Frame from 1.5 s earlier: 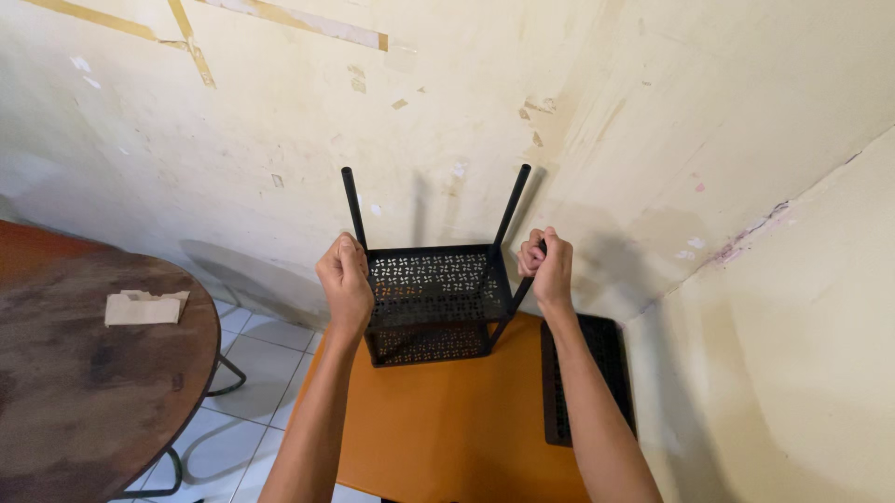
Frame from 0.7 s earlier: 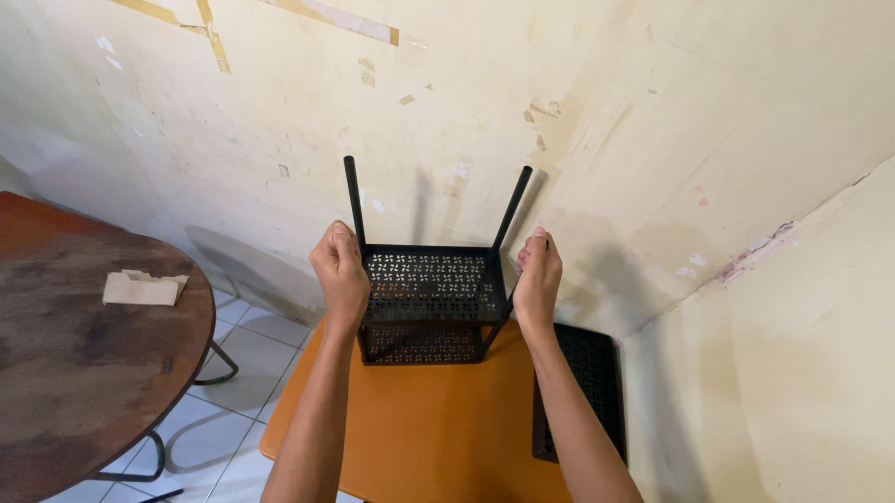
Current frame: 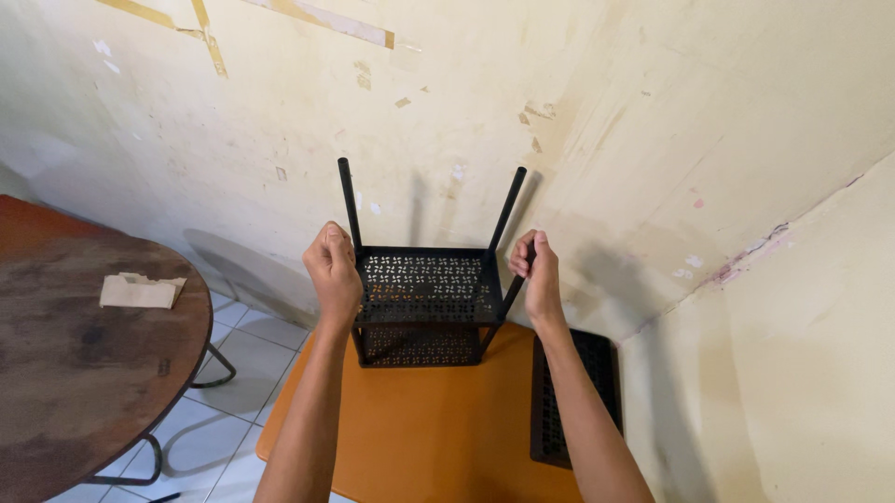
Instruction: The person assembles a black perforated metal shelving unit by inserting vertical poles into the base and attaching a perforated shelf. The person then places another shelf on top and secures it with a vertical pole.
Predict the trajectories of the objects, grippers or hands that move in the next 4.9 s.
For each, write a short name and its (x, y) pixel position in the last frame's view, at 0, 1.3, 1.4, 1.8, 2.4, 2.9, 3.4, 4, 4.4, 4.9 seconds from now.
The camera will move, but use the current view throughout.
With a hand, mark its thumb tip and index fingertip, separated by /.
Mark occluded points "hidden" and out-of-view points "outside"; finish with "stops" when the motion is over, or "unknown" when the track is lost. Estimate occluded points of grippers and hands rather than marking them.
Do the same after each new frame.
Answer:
black perforated shelf rack: (427, 293) (425, 291) (423, 291) (420, 294) (418, 295) (420, 292) (426, 291) (422, 292) (423, 288) (408, 288)
black pole: (516, 285) (508, 287) (503, 298) (517, 278) (518, 285) (518, 284) (518, 278) (513, 283) (512, 278) (500, 270)
left hand: (333, 224)/(342, 257) (326, 224)/(338, 256) (325, 224)/(335, 257) (327, 228)/(334, 258) (326, 230)/(331, 260) (324, 231)/(331, 260) (360, 241)/(362, 232) (416, 296)/(408, 273) (415, 295)/(409, 269) (400, 296)/(395, 269)
right hand: (544, 231)/(526, 259) (540, 227)/(522, 246) (543, 229)/(525, 253) (541, 223)/(537, 250) (536, 233)/(539, 262) (535, 236)/(544, 263) (545, 230)/(523, 249) (536, 236)/(532, 261) (534, 233)/(529, 259) (514, 225)/(508, 247)

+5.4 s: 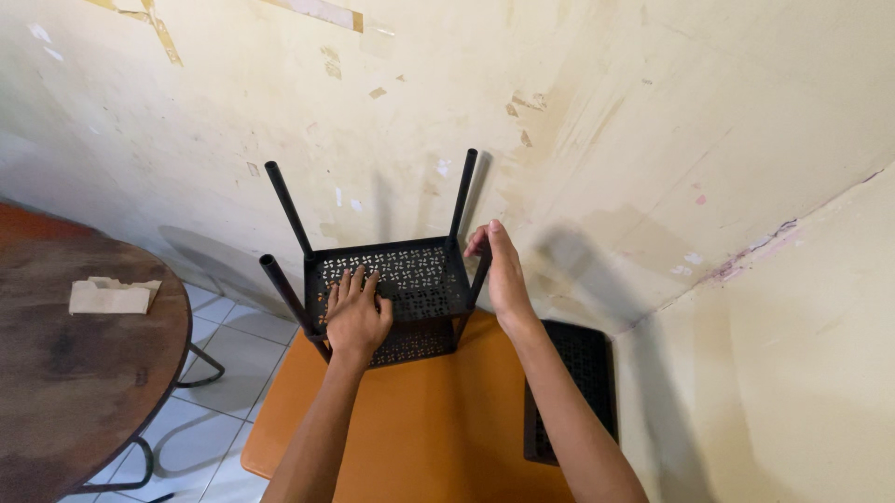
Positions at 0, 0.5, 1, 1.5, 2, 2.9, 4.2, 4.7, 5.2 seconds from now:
right hand: (499, 224)/(477, 249) (500, 222)/(501, 255) (503, 229)/(488, 252) (505, 230)/(505, 259) (508, 229)/(489, 259) (509, 229)/(494, 259) (492, 248)/(483, 268) (473, 264)/(470, 292) (470, 260)/(467, 278)

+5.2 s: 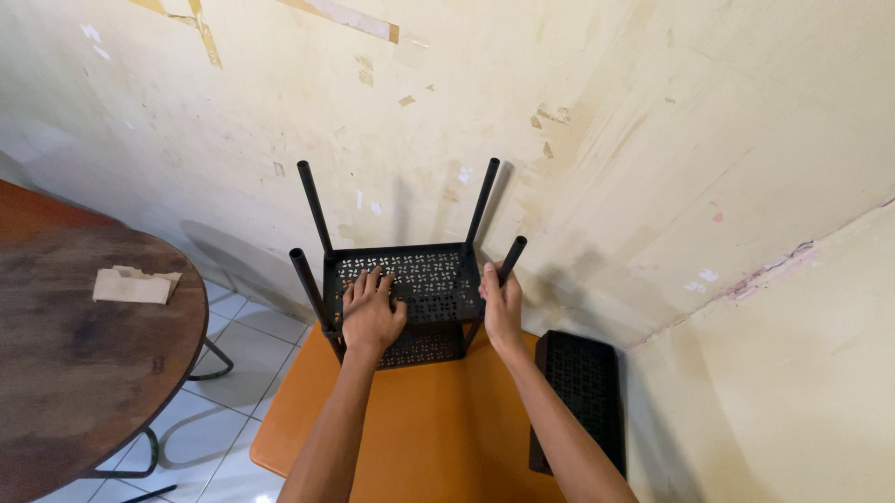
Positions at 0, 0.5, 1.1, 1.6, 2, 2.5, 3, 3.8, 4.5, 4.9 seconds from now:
black perforated shelf rack: (403, 293) (405, 294) (405, 295) (407, 294) (400, 295) (400, 295) (390, 296) (382, 291) (387, 298) (374, 293)
black pole: (503, 274) (496, 288) (498, 285) (502, 281) (472, 280) stops
left hand: (395, 301)/(389, 274) (396, 304)/(391, 277) (395, 304)/(390, 276) (399, 304)/(390, 276) (413, 293)/(419, 280) (290, 177)/(304, 164) (299, 198)/(314, 190) (318, 248)/(316, 236) (324, 253)/(321, 238) (310, 198)/(296, 165)
right hand: (490, 264)/(486, 281) (528, 238)/(511, 272) (523, 237)/(513, 265) (526, 232)/(520, 255) (488, 200)/(488, 215) (382, 213)/(383, 179) (396, 278)/(405, 241) (388, 286)/(401, 247) (395, 288)/(405, 247) (409, 236)/(409, 211)

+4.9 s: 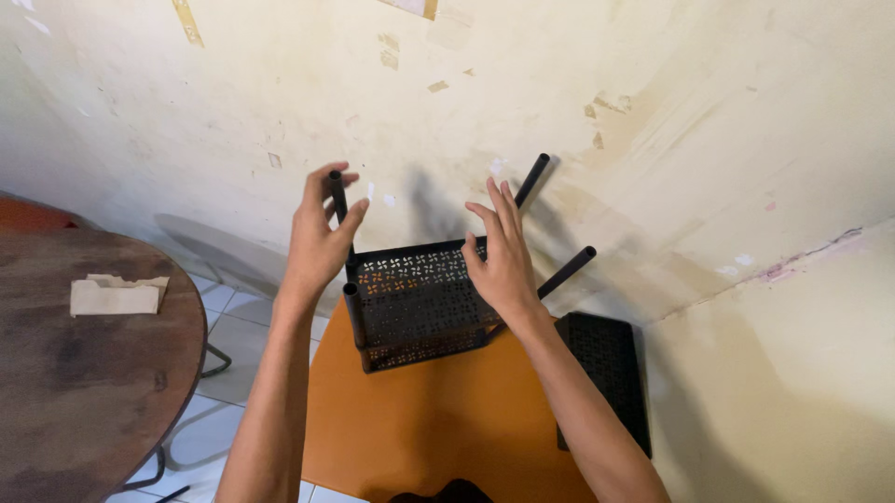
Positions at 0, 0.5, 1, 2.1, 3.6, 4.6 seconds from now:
black perforated shelf rack: (424, 296) (424, 296) (432, 292) (440, 292) stops
black pole: (561, 275) (561, 275) (551, 285) (557, 264) (555, 255) (549, 255)
left hand: (364, 205)/(344, 168) (429, 202)/(418, 172) (452, 291)/(443, 260) (455, 292)/(449, 263) (454, 290)/(449, 263) (445, 296)/(435, 270)
right hand: (469, 236)/(467, 209) (577, 229)/(562, 206) (590, 234)/(567, 259) (542, 267)/(532, 275) (537, 248)/(542, 275) (532, 251)/(536, 276)

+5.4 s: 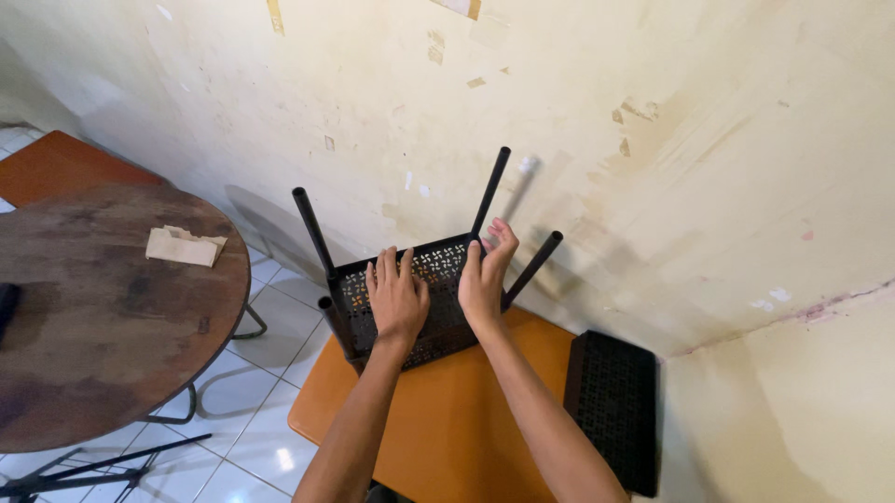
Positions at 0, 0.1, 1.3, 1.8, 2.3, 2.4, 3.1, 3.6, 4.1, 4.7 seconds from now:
right hand: (475, 242)/(494, 222) (477, 227)/(497, 209) (480, 203)/(477, 209) (473, 267)/(476, 236) (562, 224)/(527, 256) (553, 228)/(533, 262) (559, 231)/(537, 263) (552, 228)/(545, 266) (550, 220)/(531, 253) (556, 231)/(542, 267)

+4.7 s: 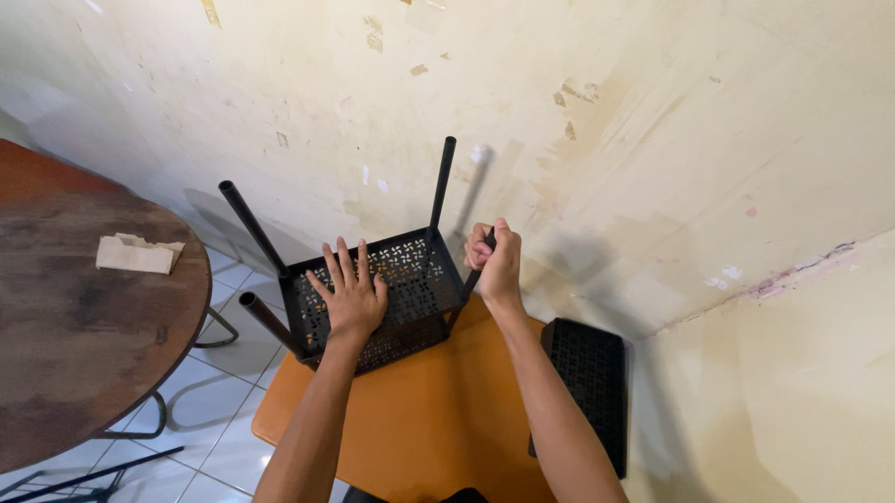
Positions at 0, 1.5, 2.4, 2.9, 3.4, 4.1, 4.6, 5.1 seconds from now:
right hand: (503, 219)/(492, 256) (452, 143)/(454, 172) (456, 138)/(458, 176) (529, 187)/(498, 215) (502, 229)/(476, 250) (497, 212)/(498, 251) (502, 208)/(492, 246) (505, 209)/(489, 240)

